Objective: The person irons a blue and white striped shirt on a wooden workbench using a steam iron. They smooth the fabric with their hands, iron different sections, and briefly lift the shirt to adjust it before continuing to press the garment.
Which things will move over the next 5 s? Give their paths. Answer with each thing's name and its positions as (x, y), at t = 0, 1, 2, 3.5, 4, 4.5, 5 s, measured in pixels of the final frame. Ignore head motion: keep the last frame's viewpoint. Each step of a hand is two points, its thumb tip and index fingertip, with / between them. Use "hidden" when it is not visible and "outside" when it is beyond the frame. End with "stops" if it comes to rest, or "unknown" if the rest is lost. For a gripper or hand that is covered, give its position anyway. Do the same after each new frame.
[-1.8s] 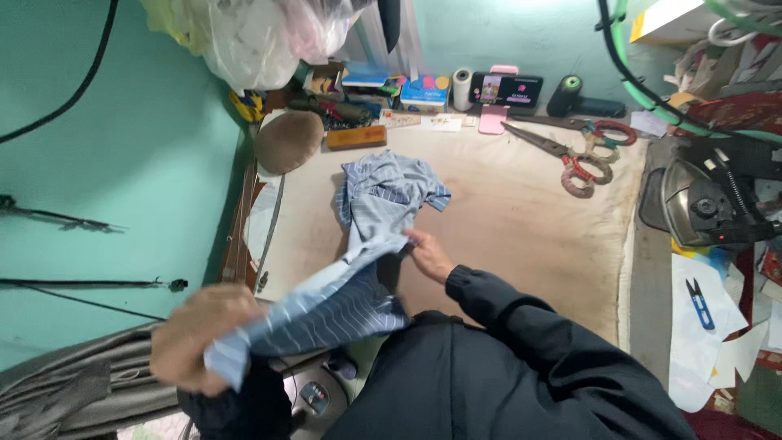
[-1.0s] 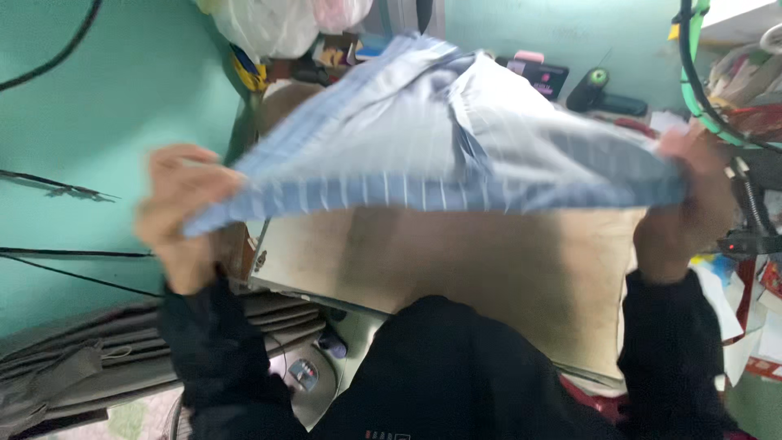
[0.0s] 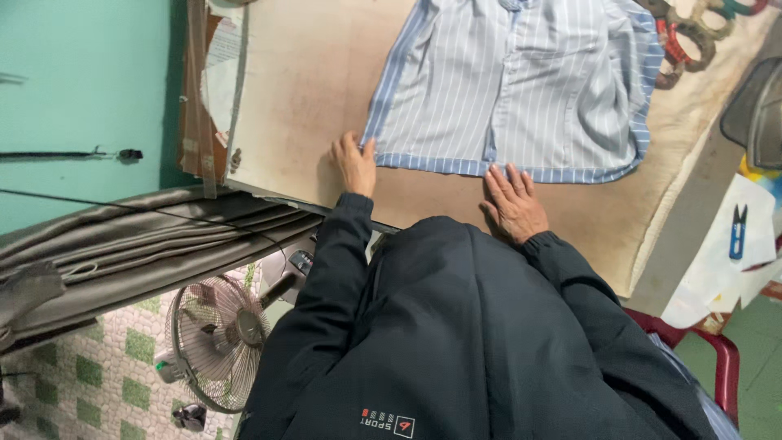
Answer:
blue and white striped shirt: (511, 92) (495, 81) (504, 70) (513, 66) (513, 66) (513, 66) (502, 81)
round brown pressing cushion: outside outside outside outside outside (444, 136) (521, 249)
left hand: (376, 137)/(357, 130) (373, 143)/(360, 143) (381, 147)/(369, 142) outside outside (427, 216)/(432, 170) (458, 187)/(455, 185)
right hand: (480, 203)/(483, 175) (460, 205)/(470, 166) (501, 203)/(515, 177) (526, 187)/(535, 163) (525, 181)/(534, 159) (539, 188)/(512, 172) (535, 295)/(558, 258)

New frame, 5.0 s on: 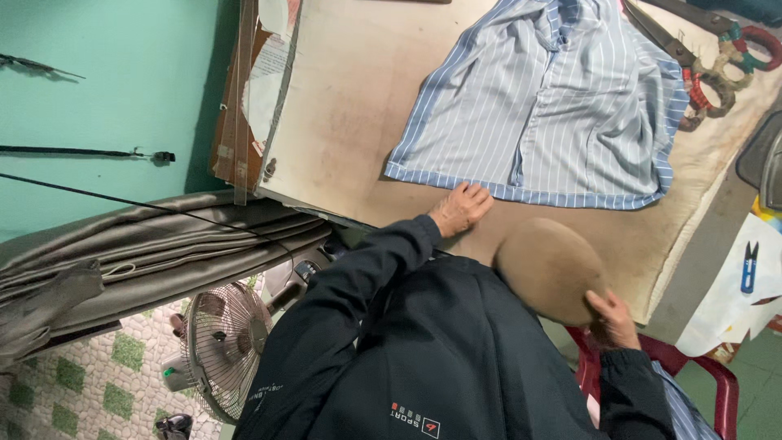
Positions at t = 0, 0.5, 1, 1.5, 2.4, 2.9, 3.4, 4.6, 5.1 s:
blue and white striped shirt: (544, 110) (543, 111) (556, 117) (557, 127) stops
round brown pressing cushion: (552, 271) (473, 232) (451, 221) stops
steam iron with green hose: (773, 174) (773, 174) (773, 174) (773, 174) hidden hidden (744, 202) (484, 236) (484, 247)
left hand: (495, 208)/(492, 205) (527, 204)/(532, 203) (441, 197)/(450, 185) (465, 238)/(470, 213) (452, 212)/(451, 198) (448, 215)/(448, 200) (442, 211)/(446, 201) (447, 142)/(445, 131) (448, 138)/(442, 122)
right hand: (562, 317)/(584, 282) (491, 238)/(497, 219) (579, 184)/(575, 191) (590, 208)/(610, 194) unknown

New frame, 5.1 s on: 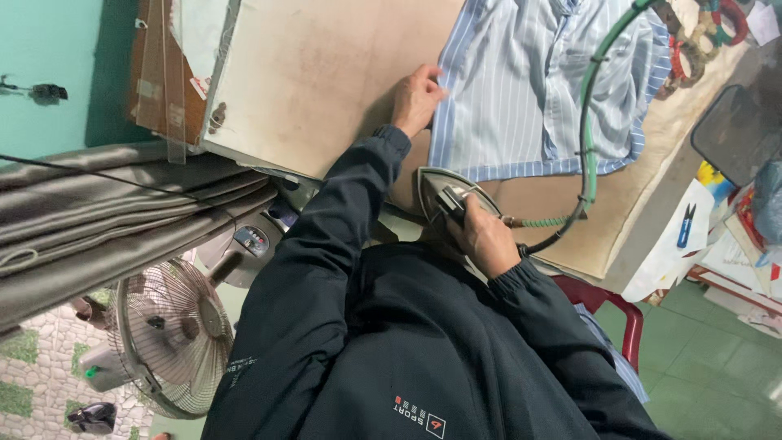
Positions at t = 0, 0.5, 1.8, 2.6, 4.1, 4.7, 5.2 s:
blue and white striped shirt: (547, 83) (547, 83) (547, 83) (537, 89) (530, 86) (500, 92) (507, 89)
steam iron with green hose: (457, 208) (489, 200) (471, 204) (565, 232) (546, 226) (505, 207) (487, 204)
left hand: (453, 89)/(447, 68) (442, 168)/(426, 143) (436, 162)/(422, 141) (397, 148)/(394, 145) (369, 160)/(364, 163) (327, 143)/(320, 145) (320, 143)/(316, 145)
right hand: (449, 226)/(468, 219) (486, 213)/(506, 203) (471, 217)/(491, 205) (569, 243)/(586, 234) (553, 221)/(565, 220) (508, 220)/(525, 204) (488, 220)/(507, 203)

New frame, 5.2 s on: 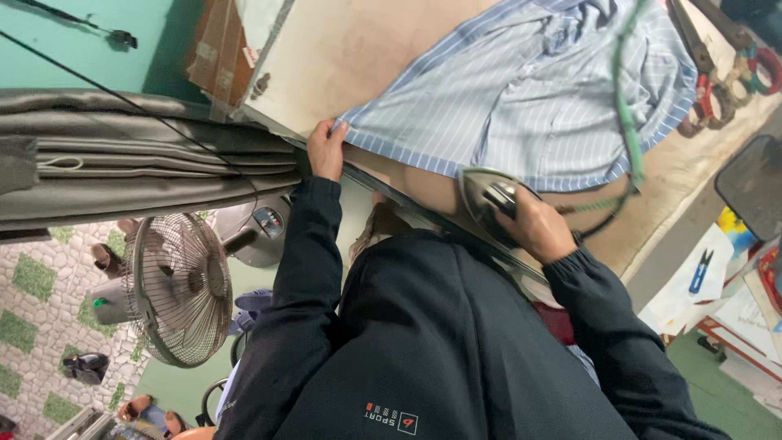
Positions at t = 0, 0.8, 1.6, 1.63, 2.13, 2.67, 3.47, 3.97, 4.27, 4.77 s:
blue and white striped shirt: (532, 98) (553, 83) (553, 83) (553, 83) (553, 93) (567, 95) (568, 42) (533, 62) (516, 75) (515, 80)
steam iron with green hose: (496, 208) (490, 214) (473, 182) (480, 183) (732, 191) (755, 187) stops
left hand: (348, 120)/(344, 124) (424, 148)/(428, 138) (438, 177)/(431, 142) (433, 168)/(426, 139) (447, 154)/(435, 176) (442, 147)/(439, 158) outside (356, 63)/(363, 79) (368, 96)/(375, 108) (425, 125)/(423, 139)
right hand: (494, 222)/(515, 209) (498, 222)/(515, 221) (478, 203)/(498, 189) (485, 204)/(504, 189) (758, 165)/(757, 187) (649, 177)/(695, 155) (629, 137)/(618, 143) (659, 193)/(666, 191) (619, 207)/(625, 203) (561, 190)/(557, 183)

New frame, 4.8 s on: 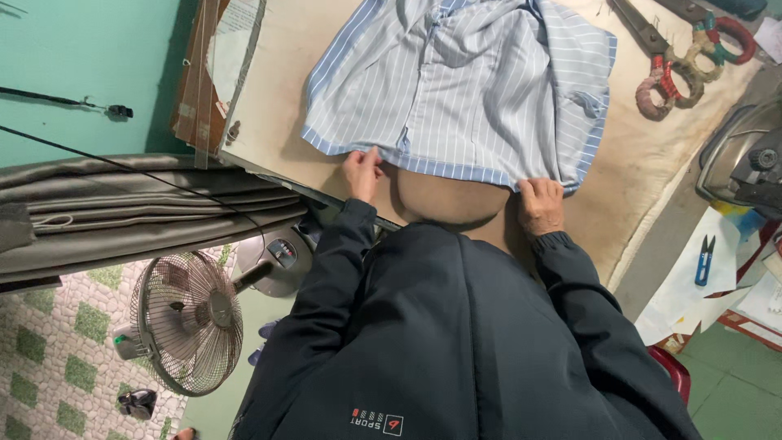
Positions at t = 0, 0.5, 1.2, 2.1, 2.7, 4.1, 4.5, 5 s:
blue and white striped shirt: (464, 92) (461, 100) (444, 94) (444, 94) (444, 94) (444, 94) (444, 94) (439, 87)
steam iron with green hose: (748, 161) (748, 161) (748, 161) (746, 166) (494, 198) (495, 202) (479, 168) (543, 231)
left hand: (379, 147)/(380, 159) (354, 152)/(353, 163) (457, 221)/(453, 171) (430, 213)/(410, 182) (428, 214)/(415, 168) (404, 183)/(396, 157) (403, 179)/(395, 156) (396, 169)/(397, 189)
right hand: (525, 191)/(518, 185) (521, 201)/(516, 204) (450, 228)/(456, 182) (758, 121)/(774, 126) (477, 198)/(501, 189) (485, 195)/(506, 187) (471, 156)/(490, 149) (547, 219)/(559, 209)

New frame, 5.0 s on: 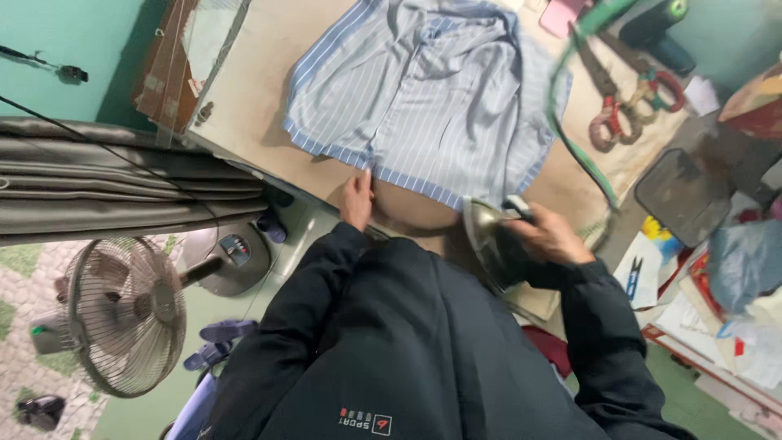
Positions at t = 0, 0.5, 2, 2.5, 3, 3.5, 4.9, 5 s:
blue and white striped shirt: (422, 98) (430, 103) (432, 97) (427, 118) (430, 112) stops
steam iron with green hose: (503, 242) (685, 201) (692, 203) (692, 203) (692, 203) (692, 203) (422, 201) (400, 193)
left hand: (373, 171)/(372, 191) (354, 171)/(355, 171) (282, 99)/(287, 108) (290, 132)/(294, 137) (431, 211)/(423, 169) (388, 195)/(372, 172) (346, 156)/(339, 162) (343, 155)/(338, 160)
right hand: (509, 231)/(519, 223) (699, 165)/(702, 187) (525, 176)/(529, 172) (524, 208)/(527, 204) (435, 221)/(448, 184) (648, 183)/(686, 177) (413, 209)/(435, 198) (389, 202)/(414, 191)

